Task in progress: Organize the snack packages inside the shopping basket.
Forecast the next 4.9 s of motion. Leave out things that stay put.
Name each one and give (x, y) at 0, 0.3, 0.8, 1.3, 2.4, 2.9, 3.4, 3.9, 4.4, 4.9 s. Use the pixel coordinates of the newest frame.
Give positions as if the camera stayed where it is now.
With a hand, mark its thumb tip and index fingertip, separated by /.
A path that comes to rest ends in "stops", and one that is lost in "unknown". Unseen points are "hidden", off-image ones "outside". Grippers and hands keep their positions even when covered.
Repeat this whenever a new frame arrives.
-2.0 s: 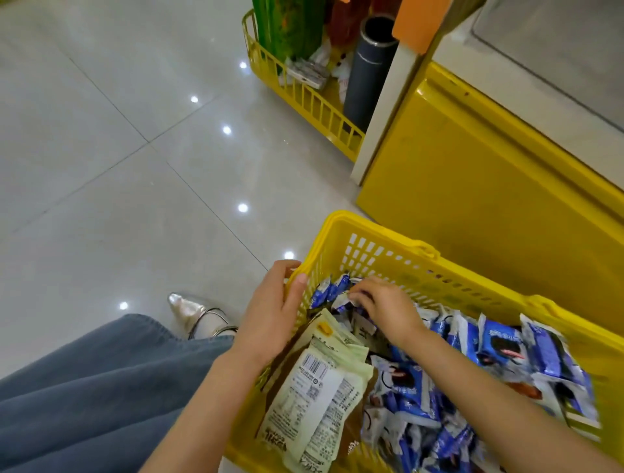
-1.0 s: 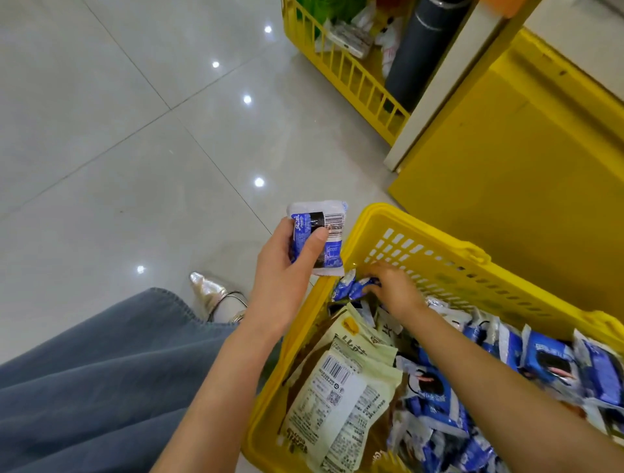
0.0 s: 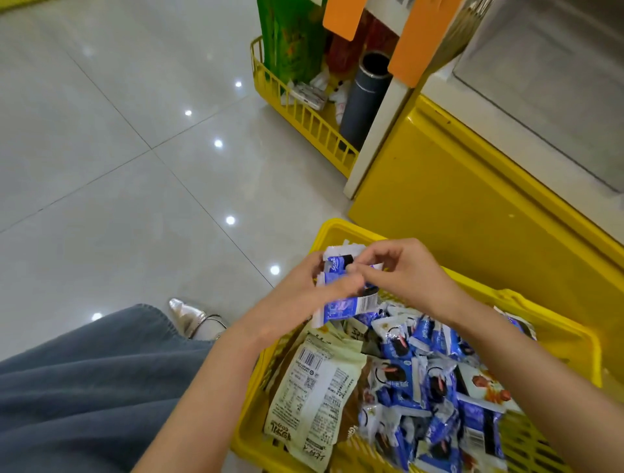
blue and white cookie packet: (337, 259) (310, 233) (325, 235) (436, 355) hidden hidden hidden hidden hidden hidden
blue and white cookie packet: (349, 300) (317, 257) (332, 260) (441, 375) hidden hidden hidden hidden hidden hidden
blue and white cookie packet: hidden (354, 293) (354, 293) (354, 293) (354, 293) (349, 293) (341, 257) (290, 230) (311, 240) (320, 250)
blue and white cookie packet: hidden (328, 305) (328, 305) (328, 305) (328, 305) (328, 305) (328, 305) (324, 303) (341, 289) (343, 279)
left hand: (360, 265)/(354, 250) (333, 259)/(317, 235) (344, 258)/(336, 237) (460, 384)/(429, 333) (307, 260)/(310, 259) (317, 261)/(316, 268) (358, 269)/(350, 254) (293, 226)/(296, 219) (314, 234)/(315, 233) (330, 245)/(335, 263)
right hand: (343, 268)/(347, 275) (366, 273)/(359, 277) (365, 287)/(371, 276) (474, 369)/(479, 350) (367, 300)/(370, 279) (352, 288)/(352, 289) (358, 238)/(349, 237) (332, 302)/(339, 292) (342, 289)/(352, 271) (346, 281)/(343, 257)

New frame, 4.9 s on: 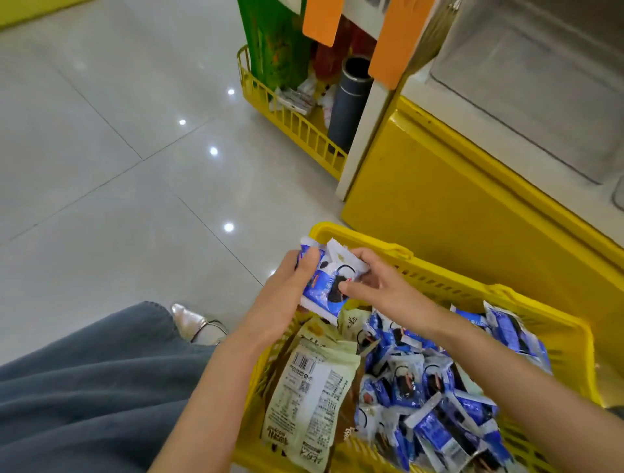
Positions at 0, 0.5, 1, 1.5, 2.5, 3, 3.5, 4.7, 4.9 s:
blue and white cookie packet: (309, 254) (255, 235) (258, 233) (259, 229) hidden hidden hidden hidden hidden
blue and white cookie packet: (332, 281) (276, 233) (279, 233) (281, 230) (454, 469) hidden hidden hidden hidden
blue and white cookie packet: hidden hidden (322, 326) (318, 304) (506, 437) (501, 465) stops
blue and white cookie packet: hidden hidden hidden hidden (508, 332) (508, 332) (500, 330) (482, 343) (466, 326)
left hand: (319, 248)/(325, 265) (288, 233)/(272, 221) (294, 236)/(278, 220) (297, 233)/(279, 214) outside/(438, 416) (460, 367)/(437, 332) (477, 304)/(424, 294) (489, 407)/(485, 379) (454, 340)/(438, 308)
right hand: (336, 283)/(332, 259) (325, 306)/(321, 300) (308, 313)/(323, 327) (322, 294)/(323, 299) (510, 431)/(507, 402) (556, 365)/(556, 342) (495, 321)/(491, 333) (549, 418)/(553, 387) (528, 364)/(548, 340)

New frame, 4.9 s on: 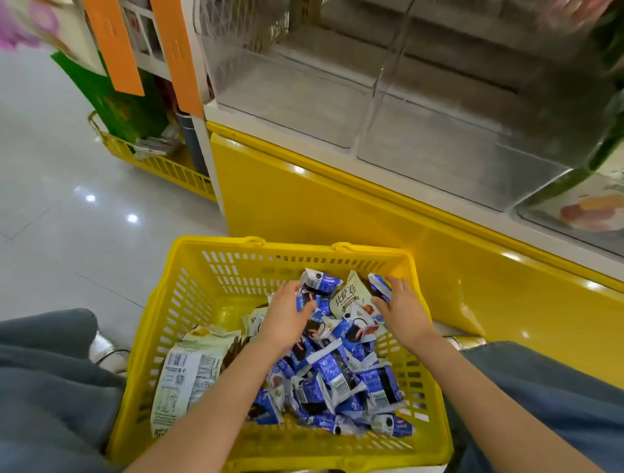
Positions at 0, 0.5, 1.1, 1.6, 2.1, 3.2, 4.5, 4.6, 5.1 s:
blue and white cookie packet: (320, 283) (322, 286) (346, 384) (333, 371) (333, 371) hidden hidden hidden hidden
blue and white cookie packet: (380, 287) (380, 281) (383, 391) (383, 400) (383, 400) hidden hidden hidden hidden
handful of blue and white cookie packets: hidden hidden (302, 305) (308, 300) (302, 309) (352, 387) (348, 405) stops
cream and brown pizza roll bag: (355, 300) (355, 300) (355, 300) (355, 300) (355, 300) (355, 300) (346, 298) (346, 298) (316, 289)
left hand: (315, 297)/(302, 278) (321, 289)/(311, 283) (364, 378)/(358, 365) (295, 296)/(287, 282) (293, 300)/(277, 300) (338, 373)/(329, 350) (342, 331)/(345, 323) (342, 332)/(346, 323) (304, 295)/(288, 278)
right hand: (372, 294)/(385, 272) (375, 279)/(380, 272) (374, 365)/(385, 378) (327, 295)/(329, 277) (303, 299)/(323, 298) (358, 378)/(358, 346) (348, 302)/(364, 290) (347, 300)/(365, 282) (328, 271)/(331, 268)

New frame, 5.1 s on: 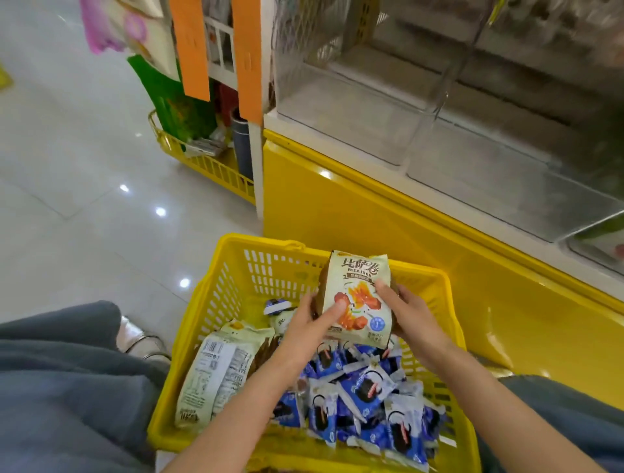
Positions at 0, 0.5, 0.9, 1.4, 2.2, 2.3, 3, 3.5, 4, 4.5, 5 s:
cream and brown pizza roll bag: (357, 297) (277, 281) (252, 297) (237, 281) (199, 231) (201, 232) (229, 243) (232, 242) (244, 248) (280, 269) (281, 277)
left hand: (347, 301)/(328, 284) (209, 280)/(205, 277) (207, 276)/(214, 283) (230, 267)/(226, 245) (202, 238)/(188, 234) (204, 239)/(191, 235) (235, 251)/(215, 240) (238, 254)/(219, 241) (249, 260)/(227, 243) (277, 265)/(260, 256) (227, 263)/(223, 246)
right hand: (371, 281)/(371, 279) (283, 282)/(299, 267) (259, 301)/(266, 291) (262, 300)/(263, 285) (269, 308)/(272, 291) (273, 310)/(272, 295) (334, 294)/(336, 287) (277, 365)/(274, 322) (286, 352)/(290, 343) (354, 290)/(361, 283) (305, 277)/(310, 269)

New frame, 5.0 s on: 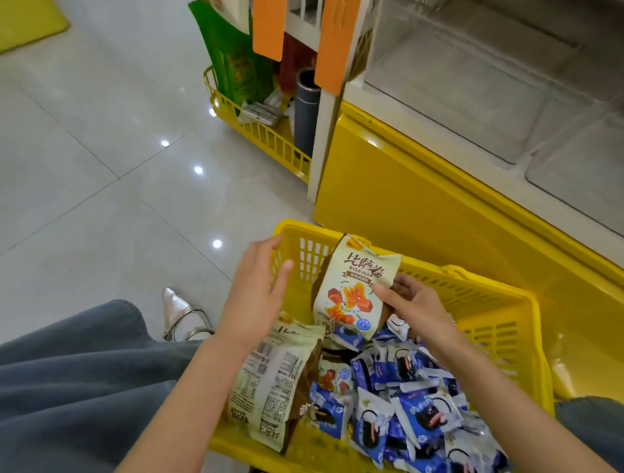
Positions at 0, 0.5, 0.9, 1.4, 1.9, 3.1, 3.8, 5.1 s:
cream and brown pizza roll bag: (355, 288) (305, 294) (298, 298) (298, 298) (298, 298) (298, 298) hidden hidden
cream and brown pizza roll bag: (341, 324) (341, 324) (341, 324) (341, 324) (342, 326) (323, 277) (309, 291) (309, 291)
blue and white cookie packet: (346, 336) (346, 336) (347, 336) (412, 317) (418, 316) hidden hidden hidden
left hand: (293, 261)/(286, 237) (267, 268)/(266, 275) (265, 267)/(267, 274) (264, 267)/(267, 273) (264, 266)/(268, 272) (266, 264)/(268, 269) (268, 258)/(264, 241) (434, 318)/(403, 315)
right hand: (374, 284)/(377, 273) (314, 293)/(321, 286) (344, 337)/(345, 310) (414, 315)/(427, 308) (336, 324)/(338, 294) (349, 283)/(351, 289) (379, 342)/(378, 319) (467, 338)/(474, 327)

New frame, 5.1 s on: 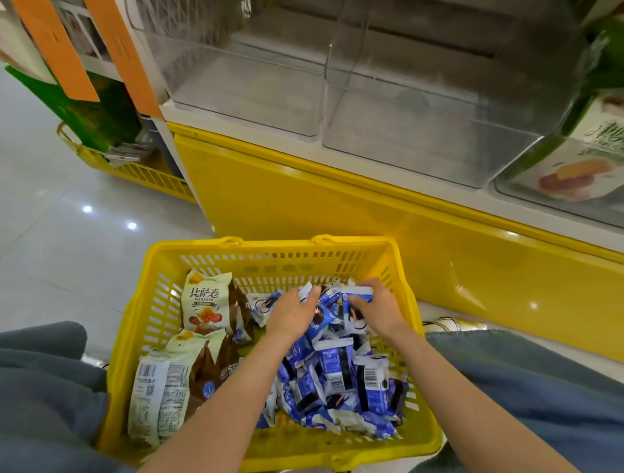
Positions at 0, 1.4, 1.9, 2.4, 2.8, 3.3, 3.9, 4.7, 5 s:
blue and white cookie packet: (255, 408) (255, 408) (255, 408) (255, 408) (255, 408) (255, 408) (265, 410) (321, 286) (315, 286)
left hand: (317, 285)/(300, 293) (302, 364)/(296, 342) (277, 308)/(271, 296) (290, 320)/(286, 302) (280, 299)/(278, 285) (272, 369)/(274, 347) (262, 416)/(271, 375) (318, 286)/(313, 272) (189, 281)/(192, 267)
right hand: (350, 293)/(358, 282) (360, 324)/(376, 300) (332, 300)/(354, 291) (341, 331)/(351, 291) (317, 310)/(327, 293) (280, 385)/(278, 370) (297, 359)/(296, 353) (356, 291)/(355, 272) (261, 349)/(253, 335)

